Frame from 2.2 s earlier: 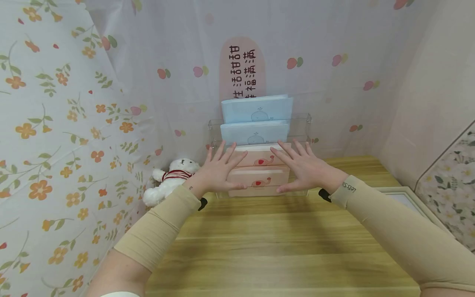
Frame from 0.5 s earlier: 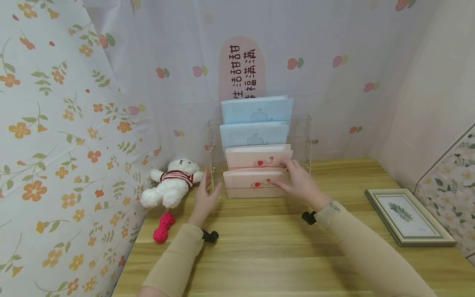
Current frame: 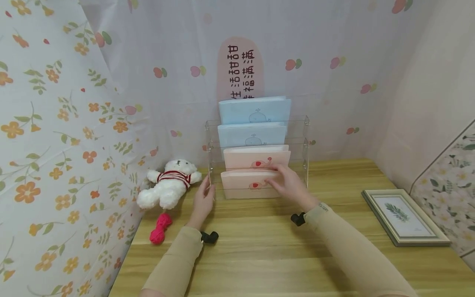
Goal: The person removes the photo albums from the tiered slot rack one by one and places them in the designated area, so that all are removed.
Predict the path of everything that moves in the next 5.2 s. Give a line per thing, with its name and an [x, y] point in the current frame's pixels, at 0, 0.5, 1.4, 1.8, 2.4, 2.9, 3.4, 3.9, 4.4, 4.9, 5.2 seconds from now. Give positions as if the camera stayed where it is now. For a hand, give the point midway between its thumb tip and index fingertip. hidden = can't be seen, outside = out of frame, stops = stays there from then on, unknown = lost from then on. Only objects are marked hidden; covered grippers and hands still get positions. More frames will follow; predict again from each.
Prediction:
pink elephant photo album: [253, 185] [253, 184] [249, 176] [239, 197] [248, 212] [252, 220] stops
right hand: [270, 174] [267, 174] [268, 167] [261, 179] [263, 194] [264, 201] [264, 203] [263, 205] [264, 190] [278, 152] [278, 148]

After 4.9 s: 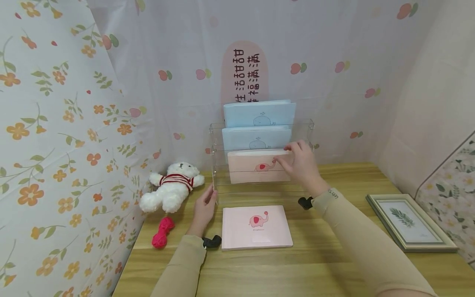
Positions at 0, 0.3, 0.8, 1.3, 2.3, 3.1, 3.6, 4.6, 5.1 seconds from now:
pink elephant photo album: [260, 167] [260, 167] [260, 167] [260, 168] [270, 145] [351, 130] [344, 148] [325, 176] [324, 178]
right hand: [283, 155] [283, 152] [275, 153] [273, 157] [295, 136] [383, 134] [369, 150] [341, 169] [343, 173]

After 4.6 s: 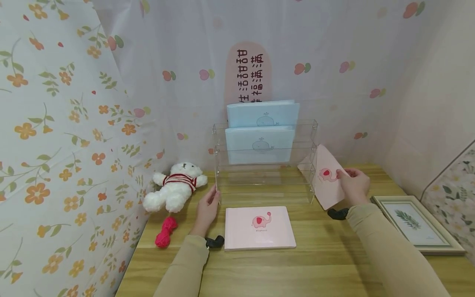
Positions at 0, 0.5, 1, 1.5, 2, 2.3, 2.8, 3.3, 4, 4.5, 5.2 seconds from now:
pink elephant photo album: [329, 177] [328, 179] [327, 183] [329, 185] [322, 191] stops
blue whale photo album: [260, 145] [260, 145] [260, 145] [260, 145] [260, 145] [260, 145] [260, 145] [260, 145] [260, 146] [259, 146] [254, 135]
right hand: [344, 170] [347, 173] [348, 181] [345, 190] [339, 157] [316, 140] [292, 127] [283, 129] [271, 132] [270, 132] [271, 125]

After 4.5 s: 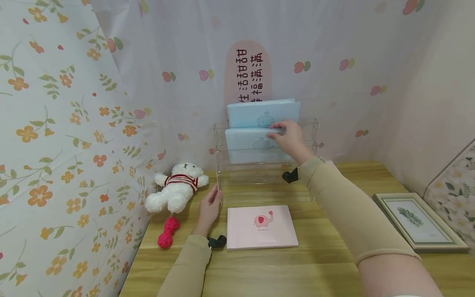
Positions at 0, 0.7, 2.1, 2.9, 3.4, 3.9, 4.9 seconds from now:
blue whale photo album: [260, 145] [255, 134] [255, 239] [257, 254] [262, 267] [262, 270] [261, 274]
right hand: [271, 132] [271, 124] [264, 222] [269, 235] [271, 246] [271, 251] [265, 228]

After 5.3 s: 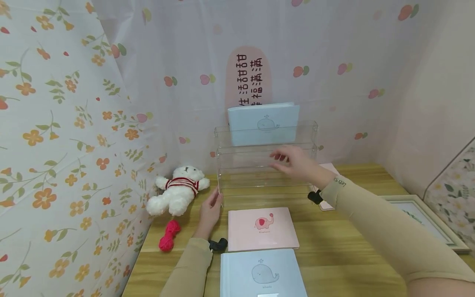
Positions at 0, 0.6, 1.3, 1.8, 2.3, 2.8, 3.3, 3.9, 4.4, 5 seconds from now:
blue whale photo album: [263, 125] [263, 125] [263, 126] [262, 127] [261, 126] [262, 110] [272, 151] [294, 197] [310, 213] [322, 217]
right hand: [272, 163] [282, 112] [278, 110] [277, 112] [278, 110] [286, 97] [293, 133] [308, 180] [325, 195] [339, 203]

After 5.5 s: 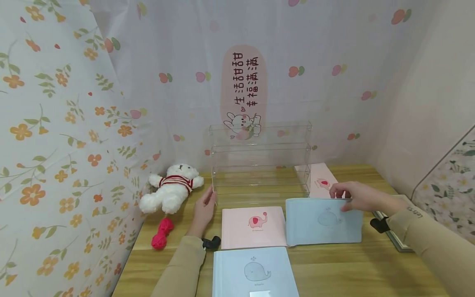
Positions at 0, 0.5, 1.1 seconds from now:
blue whale photo album: [324, 222] [329, 233] [332, 243]
right hand: [339, 207] [340, 216] [340, 228]

